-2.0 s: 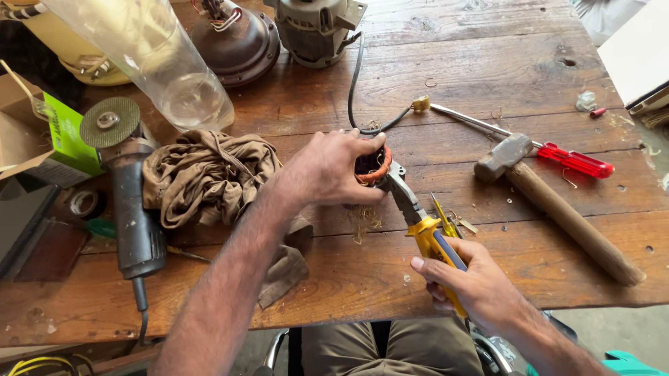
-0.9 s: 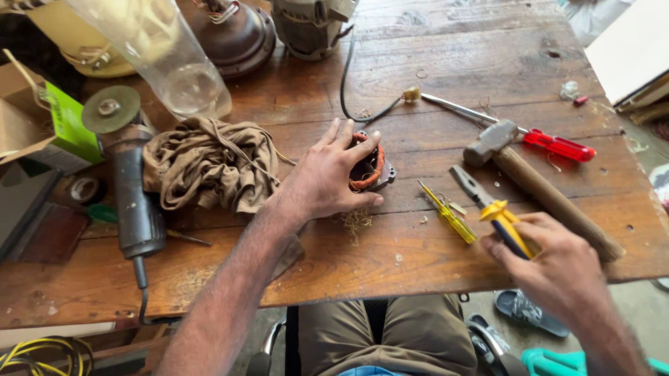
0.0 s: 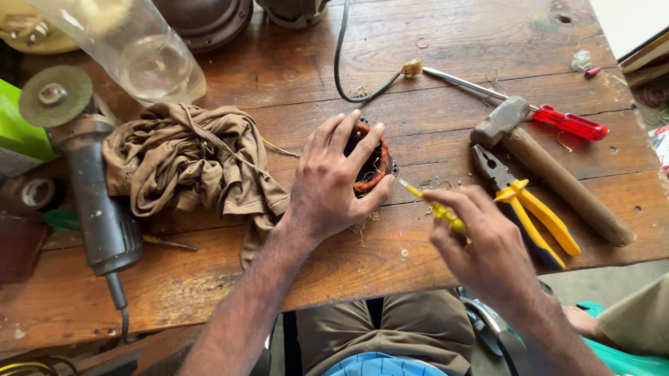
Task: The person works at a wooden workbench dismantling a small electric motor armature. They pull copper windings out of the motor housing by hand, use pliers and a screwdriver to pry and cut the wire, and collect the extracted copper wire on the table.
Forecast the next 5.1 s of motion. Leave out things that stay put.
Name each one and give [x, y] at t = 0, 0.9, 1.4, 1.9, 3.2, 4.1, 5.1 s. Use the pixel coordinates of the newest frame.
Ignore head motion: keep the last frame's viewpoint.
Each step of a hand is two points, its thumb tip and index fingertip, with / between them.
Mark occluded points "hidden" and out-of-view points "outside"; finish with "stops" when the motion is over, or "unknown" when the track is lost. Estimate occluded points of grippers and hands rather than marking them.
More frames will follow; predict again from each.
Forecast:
small yellow screwdriver: [439, 210] [415, 204] [424, 184] [407, 195] [419, 176] [422, 192] [418, 189]
left hand: [390, 181]/[376, 125] [388, 188]/[380, 129] [397, 190]/[376, 129] [402, 193]/[377, 131] [399, 184]/[374, 130] stops
right hand: [438, 223]/[430, 191] [415, 223]/[407, 191] [421, 199]/[407, 187] [416, 217]/[401, 185] [414, 190]/[401, 177] [426, 215]/[403, 183] [418, 203]/[420, 193]

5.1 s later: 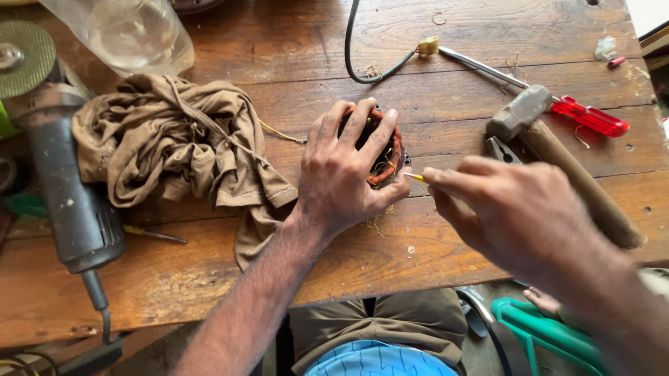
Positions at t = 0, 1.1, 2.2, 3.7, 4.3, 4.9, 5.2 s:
motor stator with copper windings: [371, 145] [370, 145] [366, 145] [356, 141] [350, 143] [354, 144] [357, 146]
small yellow screwdriver: [439, 185] [432, 180] [429, 156] [468, 185] [413, 194] [401, 203] [397, 220]
left hand: [405, 174]/[387, 114] [416, 177]/[385, 116] [407, 170]/[383, 113] [381, 172]/[370, 156] [391, 183]/[372, 151] [384, 186]/[361, 155] [377, 184]/[358, 172]
right hand: [429, 196]/[430, 185] [427, 193]/[414, 178] [417, 171]/[408, 160] [448, 177]/[460, 160] [401, 199]/[398, 171] [401, 207]/[390, 179] [399, 203]/[386, 181]

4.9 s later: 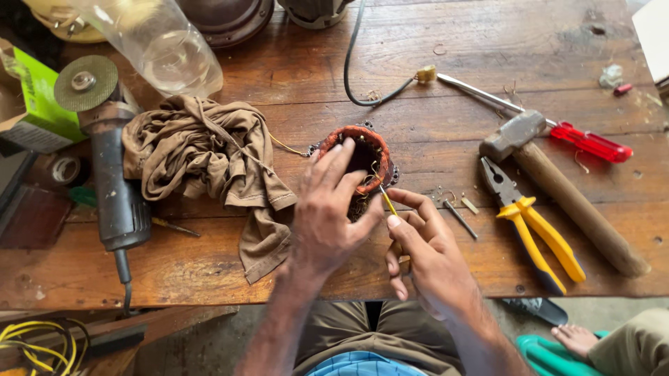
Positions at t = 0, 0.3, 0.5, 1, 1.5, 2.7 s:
motor stator with copper windings: [355, 161] [359, 162] [351, 168] [351, 163] [350, 163] [355, 176]
small yellow screwdriver: [396, 217] [393, 233] [403, 219] [396, 207] [394, 204] [427, 204]
left hand: [382, 200]/[362, 171] [376, 198]/[360, 187] [379, 201]/[358, 194] [384, 188]/[363, 128] [381, 182]/[360, 126] [371, 209]/[377, 147]
right hand: [394, 220]/[389, 194] [395, 217]/[386, 196] [404, 207]/[391, 187] [399, 192]/[387, 174] [394, 189]/[384, 173] [417, 210]/[425, 181]

